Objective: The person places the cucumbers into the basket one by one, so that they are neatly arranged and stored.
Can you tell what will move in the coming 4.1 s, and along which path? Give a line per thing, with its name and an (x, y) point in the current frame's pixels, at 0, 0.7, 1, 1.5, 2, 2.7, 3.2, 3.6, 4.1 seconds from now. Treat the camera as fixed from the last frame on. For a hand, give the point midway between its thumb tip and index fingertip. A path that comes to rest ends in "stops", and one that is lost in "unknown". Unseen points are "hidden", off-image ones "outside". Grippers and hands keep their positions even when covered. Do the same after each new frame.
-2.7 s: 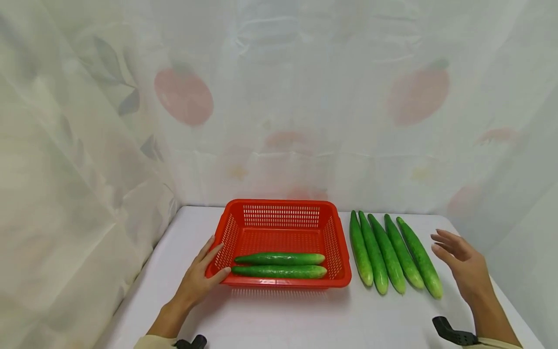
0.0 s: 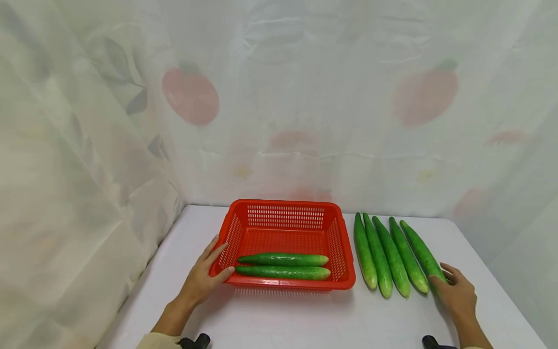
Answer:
green cucumber: (425, 258) (434, 250) (433, 239) (418, 224) (397, 217) (359, 209) (334, 206) (318, 207) hidden
right hand: (435, 270) (449, 260) (451, 252) (439, 237) (422, 230) (386, 215) (360, 209) (341, 208) unknown

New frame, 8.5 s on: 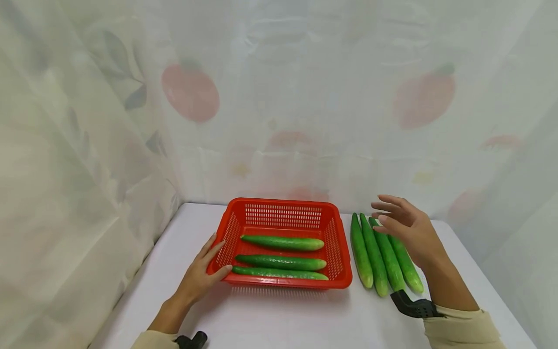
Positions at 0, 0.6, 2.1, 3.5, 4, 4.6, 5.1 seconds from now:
green cucumber: (403, 257) (403, 257) (403, 257) (401, 251) (410, 249) (409, 230) (399, 220)
right hand: (374, 207) (409, 215) (417, 248) (407, 263) (419, 263) (426, 244) (418, 236)

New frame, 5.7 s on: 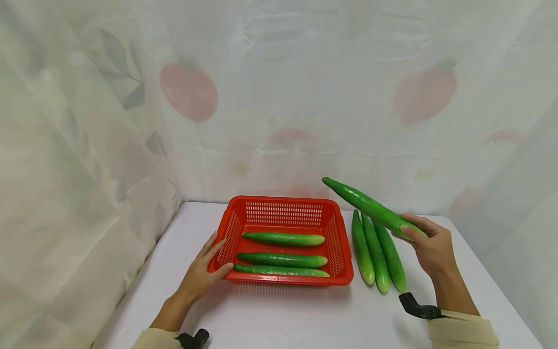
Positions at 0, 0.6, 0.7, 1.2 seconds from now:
green cucumber: (374, 209) (353, 208) (348, 208) hidden
right hand: (397, 222) (374, 219) (371, 218) unknown

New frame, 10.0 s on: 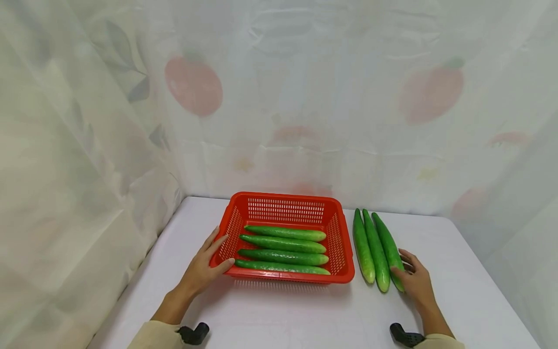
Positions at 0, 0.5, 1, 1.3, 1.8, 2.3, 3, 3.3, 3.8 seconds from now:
green cucumber: (391, 251) (393, 248) (405, 242) (408, 233) (398, 213) (379, 203) (346, 195) (332, 195) (310, 197)
right hand: (391, 259) (402, 261) (416, 257) (422, 246) (419, 226) (403, 213) (370, 201) (354, 198) (332, 197)

